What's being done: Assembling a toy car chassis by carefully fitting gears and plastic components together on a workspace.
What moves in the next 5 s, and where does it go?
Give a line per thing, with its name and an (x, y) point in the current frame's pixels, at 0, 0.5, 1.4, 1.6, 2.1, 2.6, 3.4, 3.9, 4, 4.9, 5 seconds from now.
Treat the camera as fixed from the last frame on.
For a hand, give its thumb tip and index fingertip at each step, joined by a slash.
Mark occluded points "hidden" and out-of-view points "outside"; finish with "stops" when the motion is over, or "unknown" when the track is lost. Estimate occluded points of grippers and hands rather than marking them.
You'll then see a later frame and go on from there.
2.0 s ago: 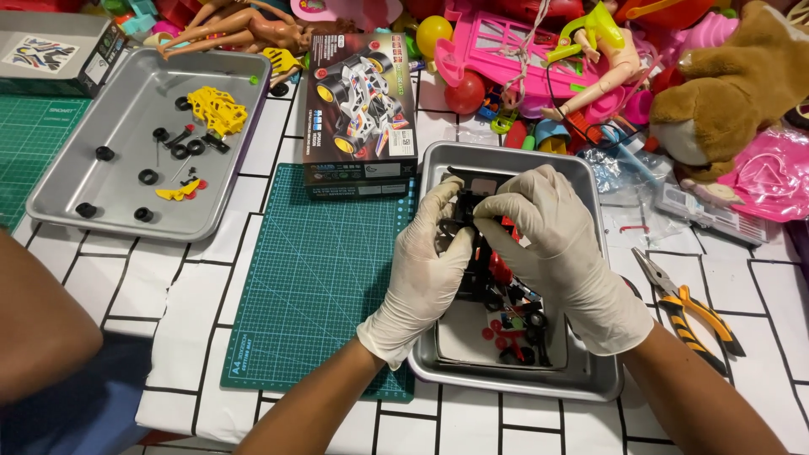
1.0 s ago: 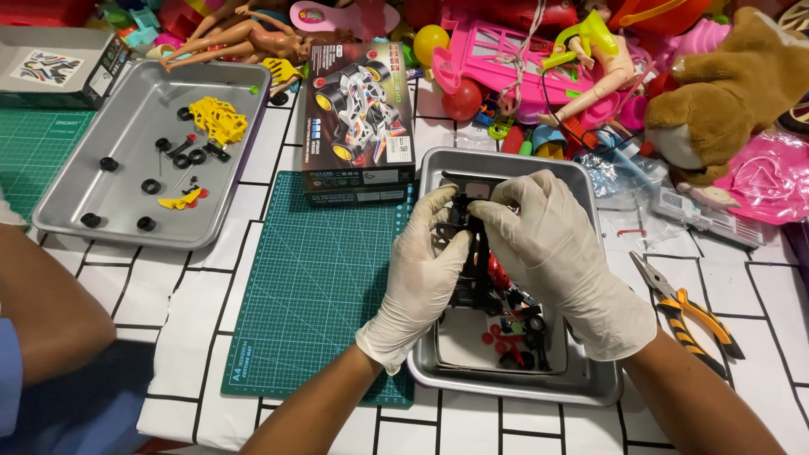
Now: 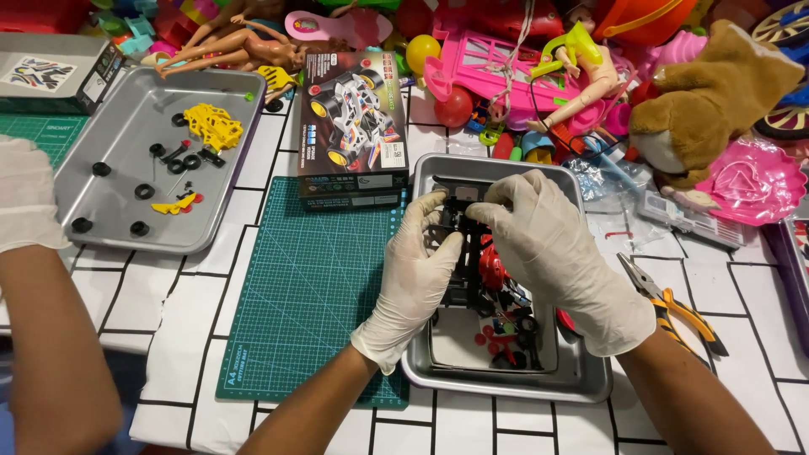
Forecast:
black toy car chassis: (463, 249) (431, 213) (430, 207) (430, 206) (441, 213) (445, 214) (450, 219) (454, 233) (453, 243) (447, 246) (446, 249)
left hand: (453, 235)/(441, 194) (422, 220)/(404, 169) (420, 220)/(405, 166) (418, 219)/(405, 165) (427, 223)/(414, 172) (432, 224)/(419, 175) (433, 227)/(424, 175) (450, 231)/(440, 193) (457, 236)/(456, 215) (457, 232)/(454, 236) (452, 228)/(449, 234)
right hand: (488, 212)/(486, 197) (497, 339)/(474, 323) (537, 289)/(494, 287) (554, 288)/(529, 292) (529, 328)/(516, 304) (526, 328)/(535, 322) (529, 333)/(540, 339) (534, 294)/(539, 300) (538, 276)/(541, 277) (471, 239)/(456, 225) (472, 244)/(464, 223)

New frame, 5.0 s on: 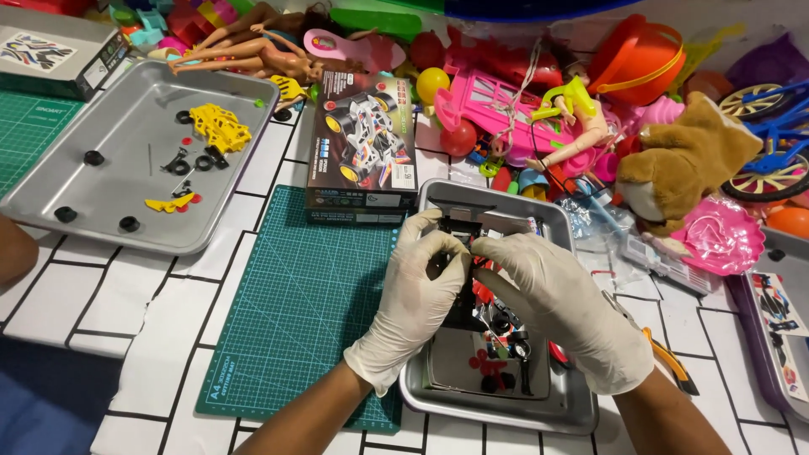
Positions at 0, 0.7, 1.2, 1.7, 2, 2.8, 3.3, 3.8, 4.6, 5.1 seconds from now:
black toy car chassis: (455, 272) (465, 271) (471, 265) (472, 266) (472, 263) (469, 261) (471, 263) (471, 262) (469, 262) (465, 260)
left hand: (463, 252)/(459, 257) (470, 259)/(469, 261) (455, 276)/(476, 217) (457, 277)/(480, 216) (454, 276)/(477, 219) (452, 270)/(470, 213) (456, 272)/(474, 214) (454, 269)/(472, 212) (452, 267)/(469, 207) (451, 264)/(459, 205)
right hand: (480, 270)/(477, 248) (490, 250)/(492, 259) (498, 243)/(499, 252) (500, 254)/(491, 250) (490, 250)/(490, 248) (490, 244)/(489, 247) (488, 243)/(494, 250) (490, 245)/(490, 249) (484, 248)/(479, 243) (479, 250)/(473, 241)

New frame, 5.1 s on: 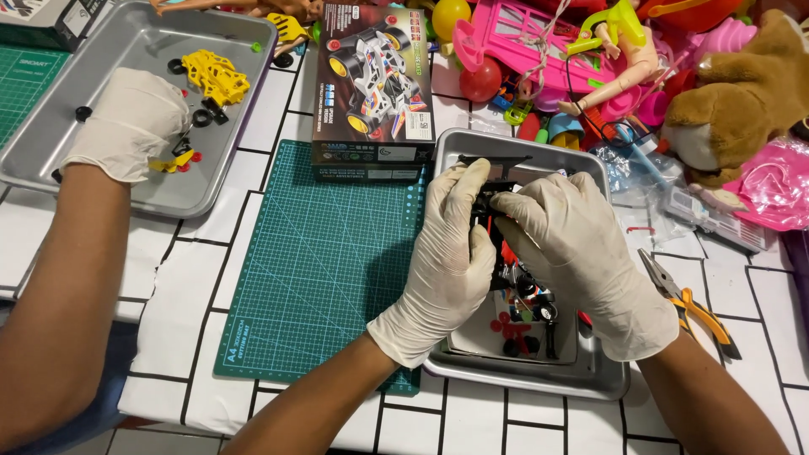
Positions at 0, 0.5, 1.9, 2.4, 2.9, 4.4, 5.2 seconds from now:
black toy car chassis: (489, 221) (493, 221) (481, 225) (463, 204) (472, 211) (492, 245) (490, 236)
small silver motor: hidden hidden hidden (525, 194) hidden (503, 212) (497, 200)
left hand: (473, 227)/(484, 158) (474, 227)/(484, 160) (469, 218)/(457, 169) (446, 206)/(433, 147) (462, 211)/(452, 155) (505, 216)/(497, 212) (485, 217)/(489, 179)
right hand: (505, 210)/(498, 199) (502, 212)/(502, 203) (524, 201)/(531, 190) (532, 260)/(533, 252) (528, 204)/(519, 193) (521, 218)/(510, 209) (496, 211)/(506, 206)

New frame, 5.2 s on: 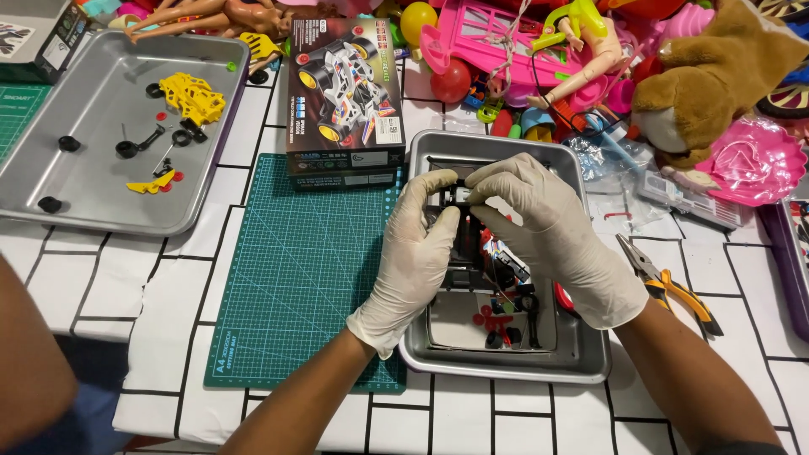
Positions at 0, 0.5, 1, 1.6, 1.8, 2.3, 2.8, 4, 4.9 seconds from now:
left hand: (454, 212)/(454, 175) (441, 203)/(442, 188) (444, 203)/(443, 192) (446, 206)/(443, 203) (446, 207)/(443, 204) (449, 208)/(446, 206) (448, 208)/(445, 201) stops
right hand: (465, 205)/(472, 200) (476, 197)/(473, 180) (474, 188)/(482, 188) (475, 189)/(484, 197) (475, 192)/(482, 199) (475, 193)/(480, 199) (477, 190)/(482, 194) (466, 188)/(464, 177) (464, 193)/(463, 181)

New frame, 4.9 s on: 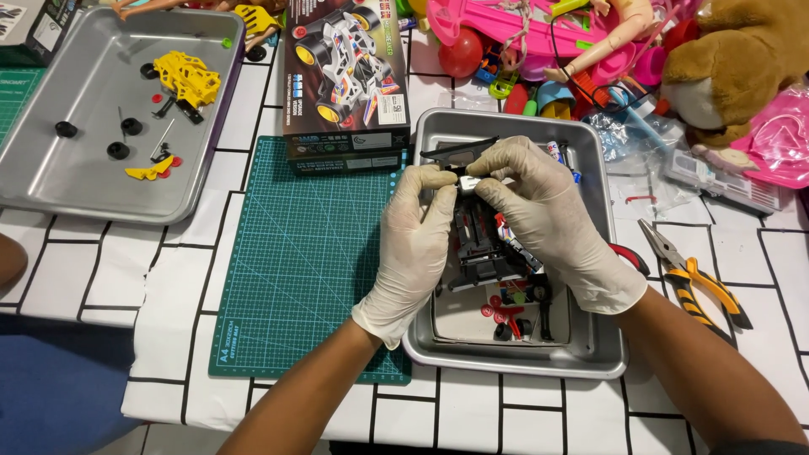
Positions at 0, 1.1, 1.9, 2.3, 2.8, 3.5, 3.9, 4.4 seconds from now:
black toy car chassis: (475, 217) (472, 222) (465, 217) (439, 206) (426, 198) (418, 181) stops
red toy car body shell: (501, 222) (501, 222) (501, 222) (501, 222) (485, 218) (475, 205) stops
small silver motor: (469, 185) (467, 190) (466, 186) (437, 176) (416, 165) (409, 150) (425, 156) (426, 154)
left hand: (451, 187)/(451, 182) (451, 196)/(453, 191) (468, 191)/(445, 175) (445, 175)/(422, 161) (425, 163)/(405, 155) (401, 158)/(385, 139) (429, 163)/(406, 142) (422, 165)/(404, 136)
right hand: (473, 178)/(472, 164) (469, 183)/(480, 167) (481, 182)/(505, 175) (510, 199)/(501, 186) (475, 259)/(471, 203) (517, 199)/(510, 183) (505, 227)/(504, 211) (500, 223)/(494, 211)

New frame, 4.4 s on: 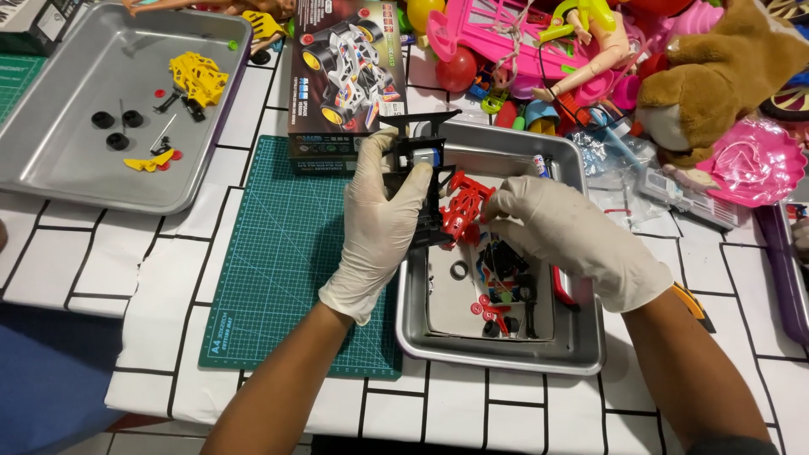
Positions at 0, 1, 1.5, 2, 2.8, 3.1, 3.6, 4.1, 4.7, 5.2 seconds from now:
black toy car chassis: (422, 181) (418, 182) (411, 177) (424, 198) (427, 223) (425, 226) (423, 228) (420, 228) (422, 245) (421, 250)
small silver motor: (425, 157) (416, 156) (409, 150) (426, 167) (441, 199) (439, 200) (431, 201) (427, 200) hidden hidden
small green gear: (506, 297) hidden hidden hidden hidden hidden hidden hidden (466, 199) (457, 189)
left hand: (421, 166)/(405, 139) (408, 161)/(397, 143) (401, 156)/(389, 140) (425, 172)/(406, 155) (429, 196)/(423, 182) (424, 199)/(420, 181) (404, 201)/(411, 202) (398, 197)/(394, 205) (456, 201)/(453, 206) (450, 189)/(457, 191)
right hand: (490, 226)/(484, 216) (500, 270)/(501, 255) (486, 263)/(500, 258) (510, 293)/(499, 283) (512, 280)/(523, 277) (506, 260)/(516, 260) (490, 220)/(489, 217) (485, 217)/(489, 219) (460, 204)/(465, 191) (484, 191)/(482, 186)

